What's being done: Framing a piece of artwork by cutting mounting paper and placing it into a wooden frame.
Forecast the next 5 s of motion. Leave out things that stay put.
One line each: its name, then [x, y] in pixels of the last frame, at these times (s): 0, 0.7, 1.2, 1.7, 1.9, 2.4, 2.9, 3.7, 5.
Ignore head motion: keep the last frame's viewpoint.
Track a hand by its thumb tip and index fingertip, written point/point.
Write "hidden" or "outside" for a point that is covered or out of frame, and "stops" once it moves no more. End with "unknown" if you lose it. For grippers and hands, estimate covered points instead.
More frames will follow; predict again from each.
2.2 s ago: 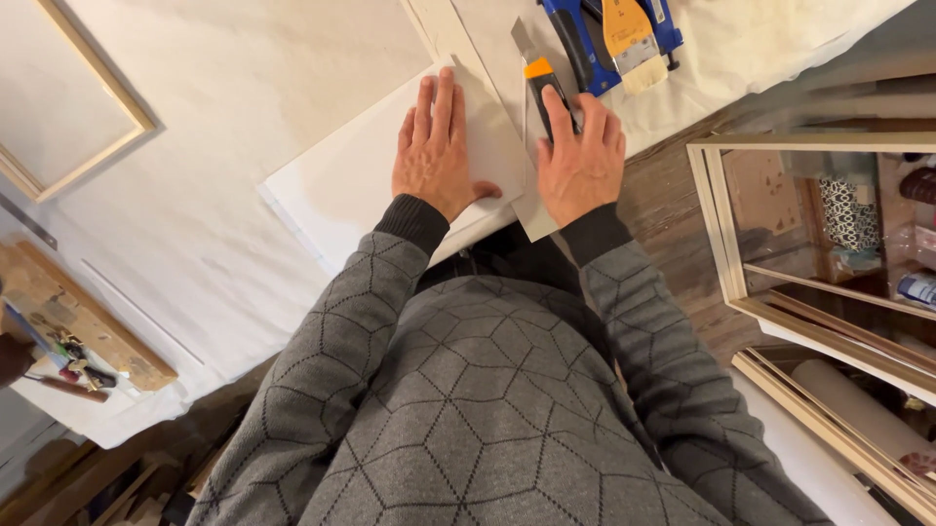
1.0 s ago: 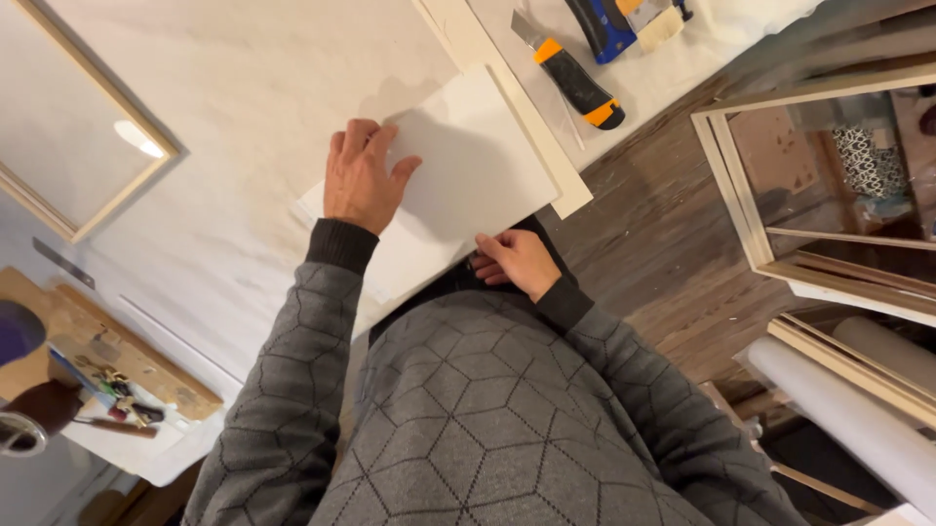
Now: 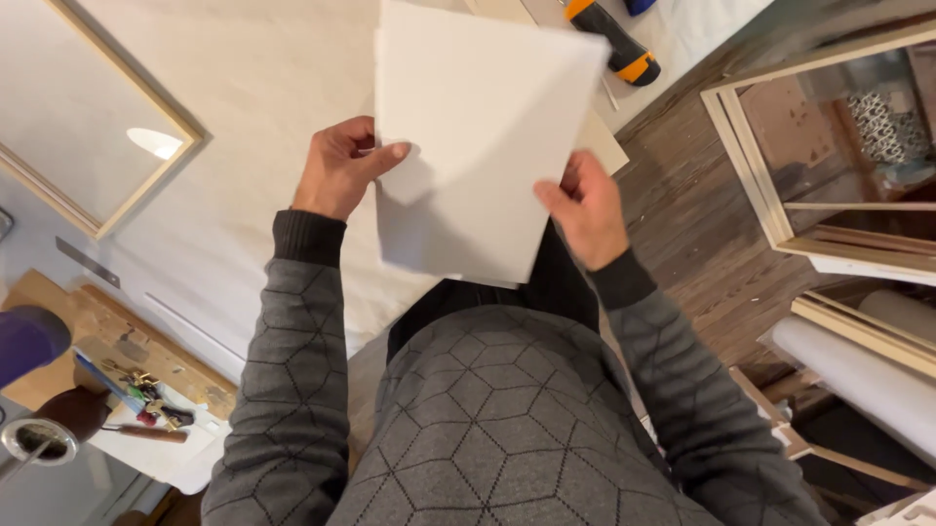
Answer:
black and orange utility knife: [605, 32] [605, 32] [605, 32] [605, 32] [605, 32] [605, 32] [552, 26] outside outside
white mounting sheet: [480, 143] [453, 72] [458, 74] [459, 58] [451, 49] [444, 51] [446, 50] [455, 83] [455, 83]
left hand: [405, 144]/[401, 145] [402, 114]/[394, 117] [411, 125]/[392, 130] [412, 129]/[390, 108] [412, 131]/[387, 106] [416, 142]/[380, 113] [484, 64]/outside [491, 46]/outside [501, 56]/outside
right hand: [538, 184]/[546, 162] [561, 84]/[559, 57] [560, 82]/[557, 56] [586, 92]/[583, 61] [575, 88]/[569, 51] [570, 94]/[565, 53] [594, 45]/outside outside outside

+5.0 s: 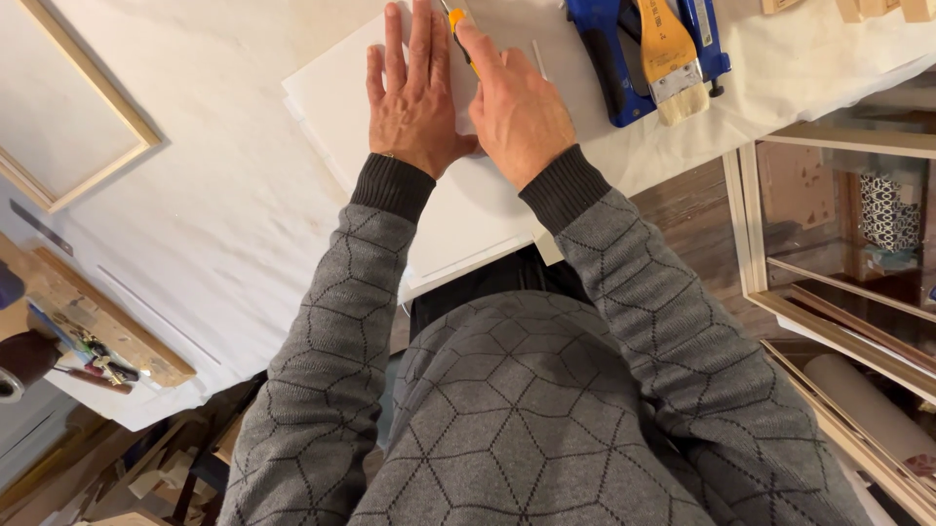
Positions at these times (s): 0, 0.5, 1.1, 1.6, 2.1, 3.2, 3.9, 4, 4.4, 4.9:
black and orange utility knife: [467, 41] [466, 42] [475, 61] [486, 80] [495, 105] [524, 160] [539, 191] [540, 196] [550, 216] [559, 228]
right hand: [481, 88]/[467, 22] [483, 90]/[469, 23] [490, 111]/[475, 47] [501, 127]/[486, 69] [512, 153]/[498, 94] [541, 205]/[527, 156] [555, 234]/[544, 188] [556, 239]/[546, 194] [563, 260]/[557, 216] [571, 271]/[566, 228]

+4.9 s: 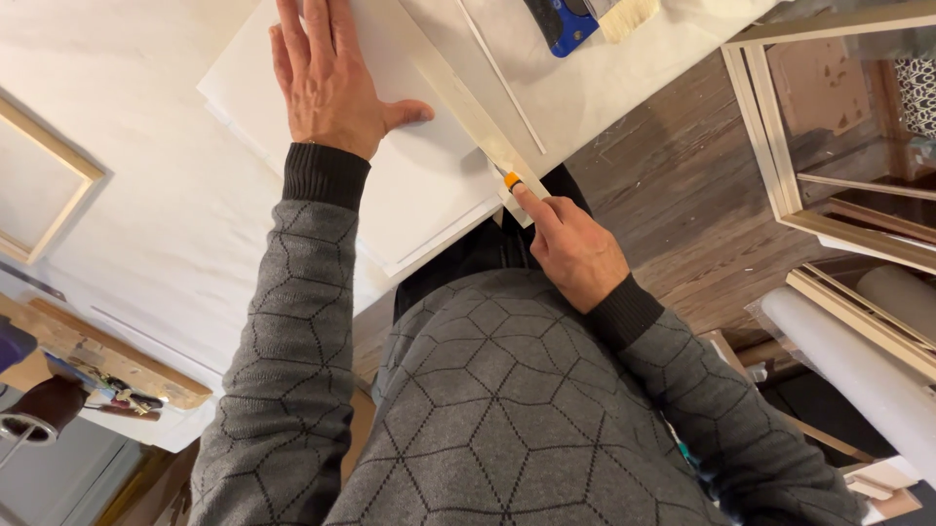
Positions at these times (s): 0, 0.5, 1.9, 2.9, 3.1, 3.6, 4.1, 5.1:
black and orange utility knife: [516, 186] [537, 206] [554, 226] outside outside [335, 4] [429, 100] [540, 200]
right hand: [539, 230]/[522, 184] [552, 248]/[538, 205] [572, 270]/[559, 227] [385, 33]/outside [386, 40]/outside [409, 62]/outside [487, 161]/[462, 105] [559, 244]/[542, 202]

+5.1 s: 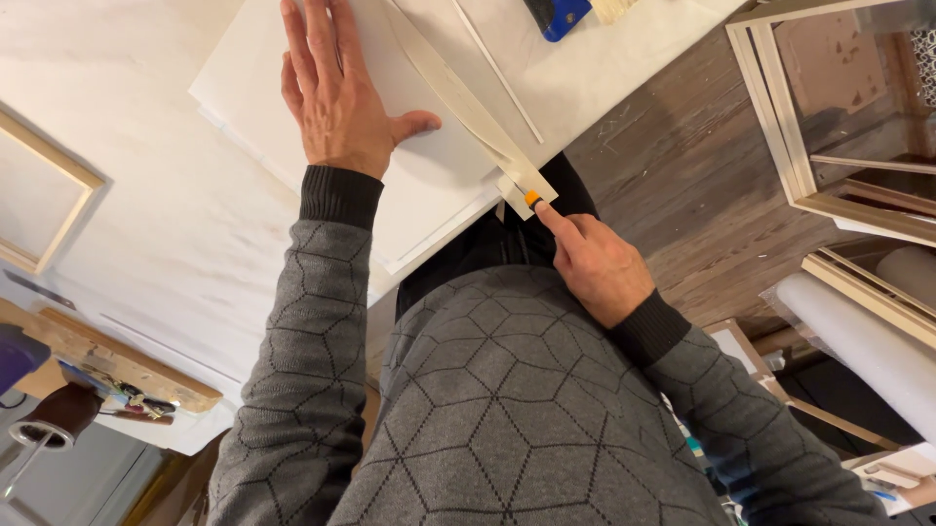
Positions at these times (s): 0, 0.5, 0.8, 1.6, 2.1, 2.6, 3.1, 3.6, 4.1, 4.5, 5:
black and orange utility knife: [537, 205] [597, 161] [605, 110] stops
white mounting sheet: [370, 131] [370, 131] [370, 131] [370, 131] [387, 115] [370, 98] [350, 82] [411, 187] [397, 201] [401, 171] [389, 160]
grid-printed backing paper: hidden hidden hidden hidden hidden [391, 267] [391, 267] [391, 267] [391, 267] [243, 200] [229, 189]
left hand: [431, 124]/outside [432, 124]/outside [435, 127]/outside [329, 120]/[220, 58] [321, 65]/[256, 12] [191, 20]/[172, 21] [204, 173]/[113, 142] [448, 326]/[479, 306] [376, 297]/[349, 279] [371, 267]/[340, 246] [370, 247]/[342, 223]
right hand: [560, 244]/[541, 203] [594, 187]/[607, 135] [537, 140]/[553, 111] [663, 260]/[678, 253] [508, 243]/[503, 239] [496, 219]/[490, 203] [521, 117]/[520, 78] [311, 119]/[327, 99] [459, 193]/[459, 158] [465, 176]/[477, 157] [469, 160]/[473, 129]

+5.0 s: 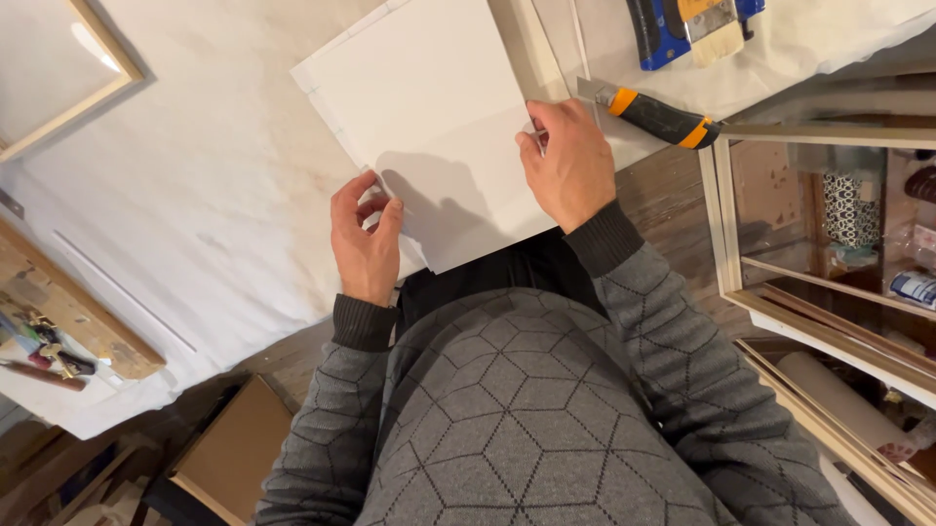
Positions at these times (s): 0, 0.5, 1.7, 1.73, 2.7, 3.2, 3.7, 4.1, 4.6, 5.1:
black and orange utility knife: [652, 114] [652, 114] [647, 143] [645, 149] [641, 204] [619, 207] [615, 206] [609, 75] [501, 28] [502, 30]
long cream cardboard strip: [538, 61] [538, 61] [538, 61] [538, 61] [538, 61] [546, 119] [527, 128] stops
left hand: [397, 203]/[372, 174] [390, 199]/[359, 165] [393, 195]/[361, 156] [393, 194]/[361, 156] [451, 173]/[421, 101] [503, 145]/[468, 11] [498, 141]/[462, 8] [498, 131]/outside [496, 111]/outside [496, 127]/outside
right hand: [520, 139]/[531, 111] [515, 133]/[527, 106] [631, 161]/[660, 132] [628, 167]/[655, 140] [612, 204]/[623, 185] [589, 222]/[609, 216] [595, 220]/[608, 218] [599, 110]/[635, 59] [502, 64]/outside [504, 58]/outside

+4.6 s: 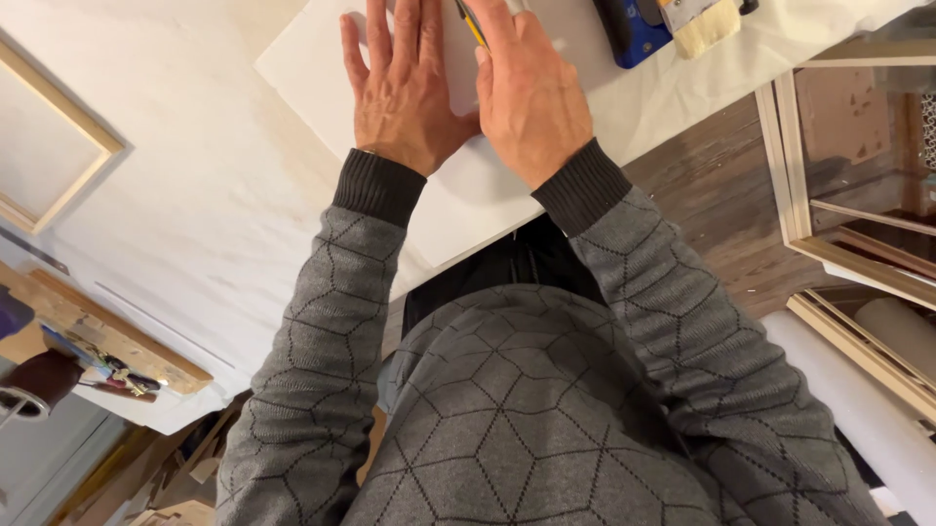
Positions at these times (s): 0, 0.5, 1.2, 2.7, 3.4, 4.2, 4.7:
black and orange utility knife: [471, 20] [472, 22] [481, 34] [574, 179] [603, 226] [607, 231] [608, 233]
left hand: [491, 103]/outside [494, 120]/outside stops
right hand: [481, 58]/outside [482, 51]/outside [489, 58]/[477, 3] [594, 227]/[584, 178] [624, 275]/[614, 232] [626, 279]/[618, 236] [625, 279]/[619, 237]

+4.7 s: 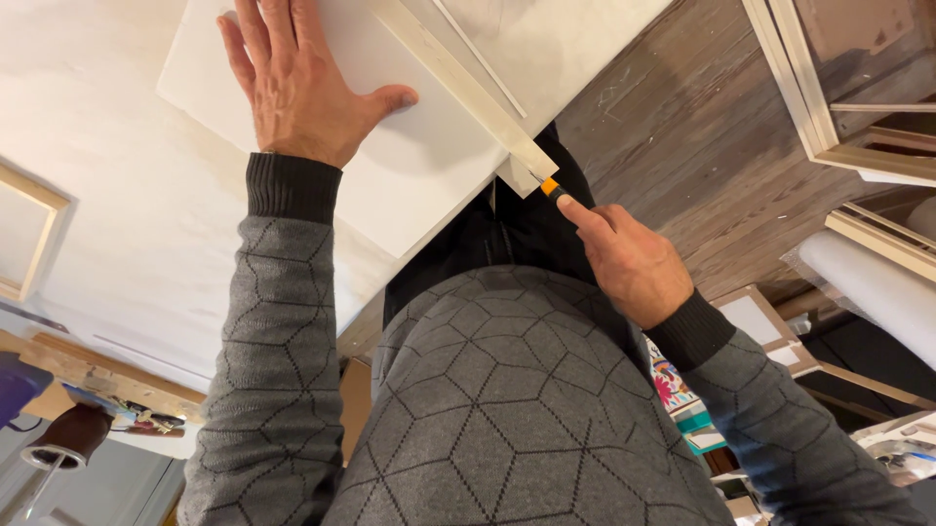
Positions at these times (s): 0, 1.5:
black and orange utility knife: [556, 194] [617, 173]
left hand: [410, 95]/outside [432, 185]/[340, 125]
right hand: [584, 240]/[567, 197] [589, 196]/[616, 185]

